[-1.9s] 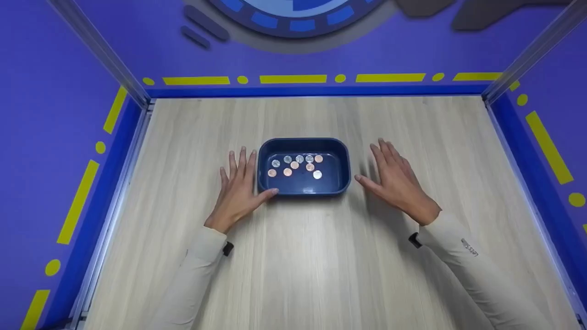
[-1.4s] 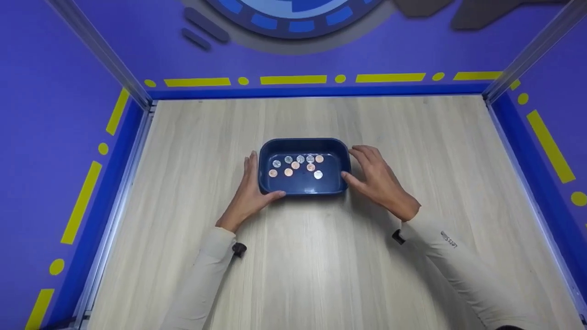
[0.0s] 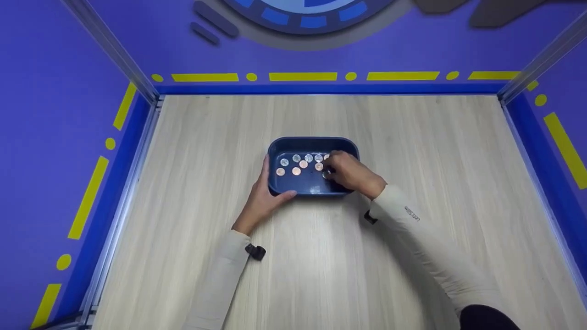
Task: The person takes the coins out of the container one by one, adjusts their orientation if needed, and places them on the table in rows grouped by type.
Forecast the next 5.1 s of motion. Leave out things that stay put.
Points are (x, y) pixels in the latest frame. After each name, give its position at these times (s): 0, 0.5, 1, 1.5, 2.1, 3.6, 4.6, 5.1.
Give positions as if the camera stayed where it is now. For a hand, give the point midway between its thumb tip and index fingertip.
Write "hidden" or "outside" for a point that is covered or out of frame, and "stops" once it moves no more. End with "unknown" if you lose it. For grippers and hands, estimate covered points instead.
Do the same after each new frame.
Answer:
silver coin: (326, 175) (324, 175) (324, 174) (329, 170) (337, 164) (371, 177) stops
right hand: (327, 176) (329, 177) (328, 177) (325, 176) (341, 167) (376, 181) (375, 177) (371, 165)

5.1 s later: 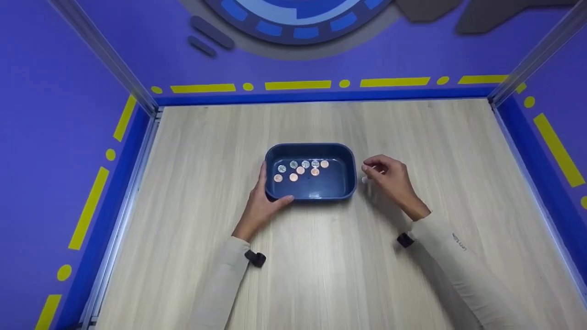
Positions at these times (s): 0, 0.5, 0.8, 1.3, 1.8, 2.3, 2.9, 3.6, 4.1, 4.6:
copper coin: (315, 171) (315, 171) (315, 171) (315, 171) (314, 171) (315, 172) (313, 175) (315, 176) (317, 177) (336, 170)
right hand: (366, 169) (349, 163) (334, 167) (318, 172) (319, 176) (318, 176) (315, 179) (317, 181) (319, 179) (338, 173)

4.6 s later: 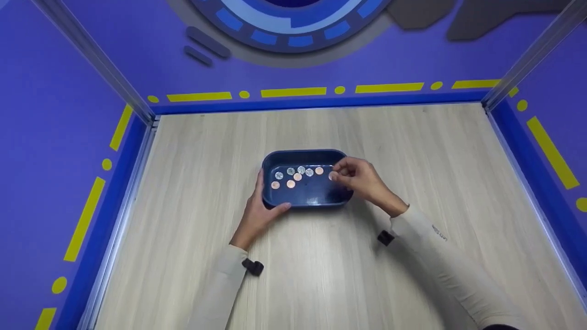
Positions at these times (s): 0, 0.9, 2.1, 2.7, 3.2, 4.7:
copper coin: (333, 176) (366, 186) (372, 180) (364, 175) stops
right hand: (335, 179) (368, 189) (374, 182) (368, 180) (370, 176) (325, 169)

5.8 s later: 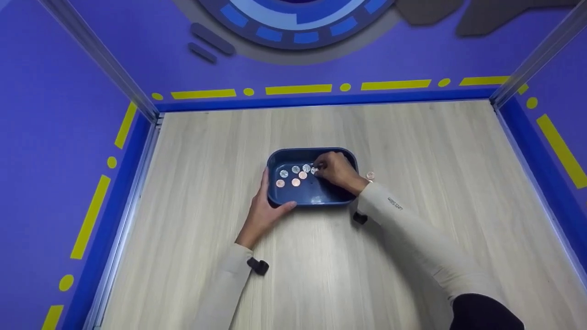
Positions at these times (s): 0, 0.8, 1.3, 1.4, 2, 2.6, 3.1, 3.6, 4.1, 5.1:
silver coin: (315, 171) (319, 170) (322, 169) (325, 169) (357, 172) (378, 184) stops
right hand: (318, 174) (319, 180) (324, 172) (329, 172) (362, 175) (383, 187) (384, 186) (383, 187) (380, 182) (344, 168)

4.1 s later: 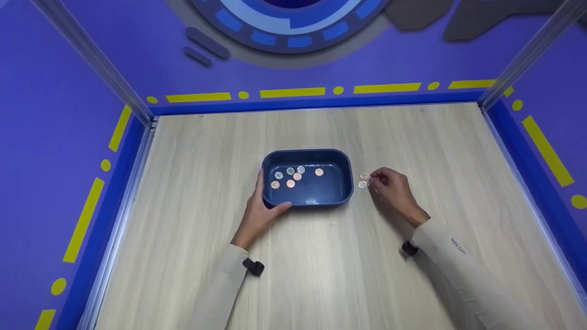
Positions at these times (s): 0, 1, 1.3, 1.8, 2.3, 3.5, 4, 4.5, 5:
copper coin: (319, 171) (319, 171) (319, 171) (319, 171) (318, 171) (320, 171) (344, 166) (370, 169) (373, 174)
right hand: (373, 182) (338, 169) (329, 173) (324, 177) (324, 178) (325, 176) (347, 169) (374, 172) (375, 177)

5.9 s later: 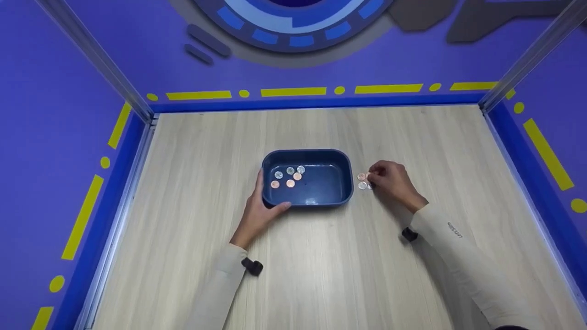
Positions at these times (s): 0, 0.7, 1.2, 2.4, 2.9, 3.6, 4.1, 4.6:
silver coin: (301, 169) (301, 169) (301, 169) (301, 169) hidden hidden (330, 171) (358, 167)
right hand: (373, 178) (351, 169) (326, 171) (302, 175) (308, 175) (314, 183) (333, 175) (361, 171)

